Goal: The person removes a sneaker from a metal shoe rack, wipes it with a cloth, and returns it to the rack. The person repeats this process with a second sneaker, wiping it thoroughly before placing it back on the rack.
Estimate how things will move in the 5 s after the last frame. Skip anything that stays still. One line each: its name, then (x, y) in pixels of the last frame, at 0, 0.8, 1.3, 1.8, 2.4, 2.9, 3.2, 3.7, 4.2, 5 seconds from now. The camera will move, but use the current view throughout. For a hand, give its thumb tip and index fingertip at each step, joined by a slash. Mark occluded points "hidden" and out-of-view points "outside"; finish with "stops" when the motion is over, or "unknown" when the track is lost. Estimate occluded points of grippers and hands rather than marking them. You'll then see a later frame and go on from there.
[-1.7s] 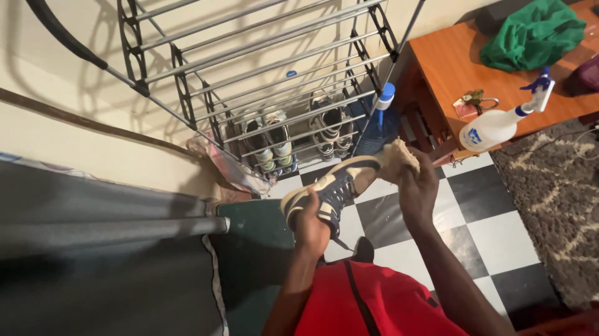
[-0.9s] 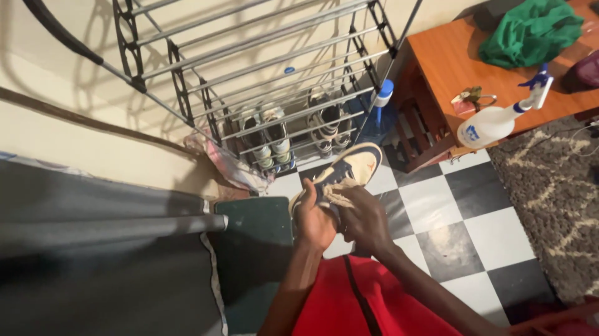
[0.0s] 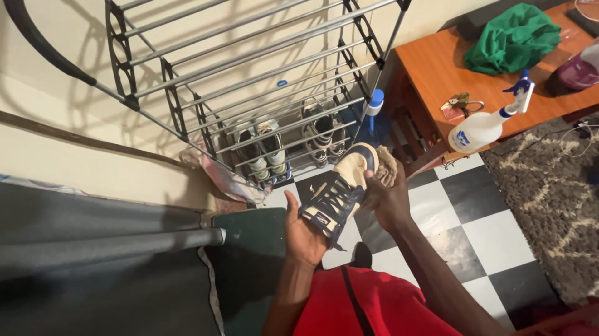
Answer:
navy and cream sneaker: (339, 193) (333, 188) (332, 192) (319, 171) (308, 174) (312, 175) (321, 181) (324, 187) (337, 197) (302, 173)
beige wiping cloth: (385, 169) (353, 154) (341, 154) (329, 171) (331, 170) (323, 195) (329, 146) (333, 150) (340, 144) (338, 191)
left hand: (288, 192)/(330, 185) (320, 187)/(337, 183) (329, 190)/(346, 186) (315, 181)/(340, 176) (310, 181)/(335, 172) (305, 183)/(329, 179) (317, 182)/(344, 175) (314, 185)/(338, 177) (314, 193)/(335, 184) (300, 181)/(314, 167)
right hand: (369, 171)/(380, 153) (351, 163)/(351, 154) (344, 165)/(344, 153) (330, 179)/(334, 172) (335, 172)/(337, 167) (327, 187)/(326, 183) (332, 143)/(332, 145) (332, 151)/(339, 160) (341, 147)/(345, 153) (338, 187)/(341, 194)

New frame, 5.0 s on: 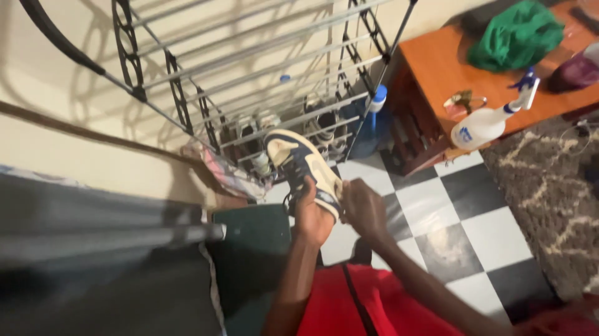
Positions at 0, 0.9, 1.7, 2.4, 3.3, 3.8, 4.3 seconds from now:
navy and cream sneaker: (305, 173) (308, 192) (299, 193) (318, 182) (322, 182) (311, 179) (315, 171)
beige wiping cloth: (341, 191) (329, 193) (335, 189) (359, 197) (342, 199) (331, 158) (337, 175)
left hand: (304, 181)/(317, 167) (318, 191)/(336, 190) (317, 190)/(333, 190) (292, 177)/(312, 170) (310, 174)/(324, 174) (320, 168)/(330, 166) (321, 158)/(327, 158)
right hand: (342, 187)/(344, 194) (324, 198)/(331, 189) (331, 196)/(335, 183) (348, 192)/(359, 182) (337, 196)/(340, 183) (324, 167)/(334, 154) (334, 173)/(336, 166)

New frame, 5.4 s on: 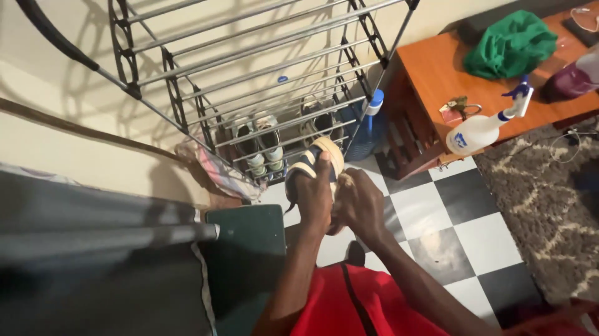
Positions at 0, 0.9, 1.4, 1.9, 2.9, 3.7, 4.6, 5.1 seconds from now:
navy and cream sneaker: (316, 168) (325, 193) (316, 179) (304, 179) (318, 199) (311, 192) (321, 189) (331, 182)
beige wiping cloth: (343, 183) (335, 165) (332, 191) (349, 200) (348, 195) (343, 183) (356, 184) (366, 225)
left hand: (324, 152)/(326, 150) (330, 166)/(337, 170) (309, 159)/(311, 156) (284, 156)/(286, 149) (322, 196)/(320, 185) (308, 186)/(307, 176) (317, 186)/(320, 185) (361, 223)/(350, 208)
right hand: (342, 181)/(344, 170) (340, 167)/(341, 155) (335, 193)/(333, 177) (348, 203)/(345, 187) (350, 184)/(350, 174) (345, 186)/(341, 172) (356, 178)/(355, 165) (367, 176)/(346, 190)

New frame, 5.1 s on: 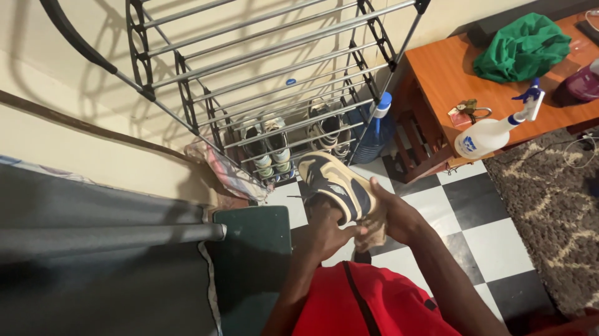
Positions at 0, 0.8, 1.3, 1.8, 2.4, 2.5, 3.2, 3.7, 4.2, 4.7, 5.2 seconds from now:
navy and cream sneaker: (337, 187) (326, 171) (328, 179) (327, 183) (320, 186) (313, 188) (317, 188) (319, 190) (330, 185) (324, 191) (314, 208)
beige wiping cloth: (371, 231) (359, 222) (381, 182) (379, 178) (379, 189) (381, 190) (344, 176) (348, 180) (363, 181) (358, 183) (328, 199)
left hand: (366, 228)/(356, 213) (309, 183)/(323, 171) (303, 188)/(314, 184) (319, 193)/(330, 203) (316, 194)/(320, 184) (320, 197)/(319, 188) (334, 203)/(325, 188) (334, 206)/(327, 200) (336, 207)/(333, 198) (347, 200)/(341, 198) (321, 196)/(324, 191)
right hand: (372, 181)/(351, 195) (358, 208)/(349, 196) (382, 166)/(380, 158) (370, 162)/(370, 160) (378, 172)/(373, 170) (384, 171)/(379, 168) (347, 182)/(345, 164) (354, 183)/(352, 167) (365, 179)/(358, 158) (362, 196)/(358, 172) (343, 207)/(339, 187)

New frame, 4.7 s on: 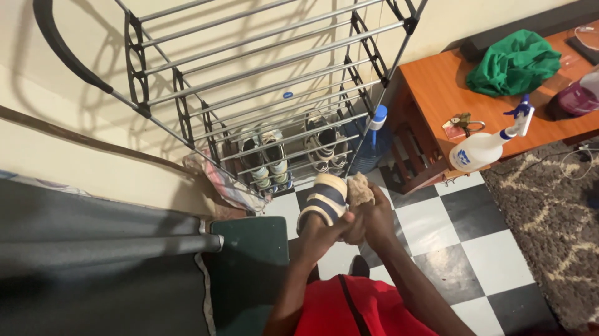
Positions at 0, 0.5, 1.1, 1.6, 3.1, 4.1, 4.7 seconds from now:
navy and cream sneaker: (325, 202) (314, 219) (315, 213) (312, 204) (345, 193) (330, 206) (312, 220)
beige wiping cloth: (358, 194) (329, 210) (334, 215) (341, 212) (375, 182) (360, 172) (353, 176)
left hand: (348, 212)/(342, 209) (322, 207)/(325, 202) (339, 231)/(335, 219) (335, 218)/(336, 213) (329, 210)/(340, 204) (313, 207)/(326, 200) (342, 220)/(333, 211)
right hand: (362, 207)/(358, 184) (344, 218)/(339, 199) (345, 217)/(341, 205) (342, 210)/(338, 200) (369, 177)/(368, 165) (365, 160)/(377, 155) (358, 192)/(358, 169)

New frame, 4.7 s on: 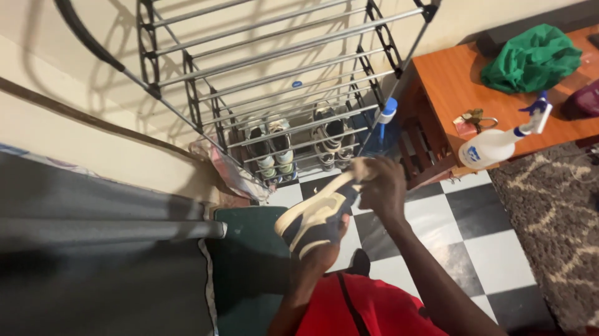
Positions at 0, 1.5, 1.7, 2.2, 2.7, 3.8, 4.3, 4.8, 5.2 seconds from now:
navy and cream sneaker: (318, 215) (330, 212) (332, 205) (333, 196) (332, 189) (333, 192) (333, 195) (338, 191) (342, 190)
beige wiping cloth: (361, 172) (368, 178) (365, 180) (361, 174) (347, 172) (366, 176) (357, 184) (359, 181) (399, 187)
left hand: (349, 216)/(340, 206) (323, 212)/(328, 208) (309, 206)/(325, 200) (305, 197)/(327, 191) (302, 189)/(327, 184) (344, 199)/(352, 192) (321, 196)/(333, 187) (315, 192)/(331, 183) (316, 192)/(334, 183)
right hand: (366, 188)/(367, 165) (376, 164)/(365, 158) (370, 172)/(372, 159) (363, 176)/(361, 170) (350, 179)/(350, 172) (374, 169)/(370, 166) (358, 186)/(352, 179) (367, 187)/(365, 186) (412, 171)/(401, 165)

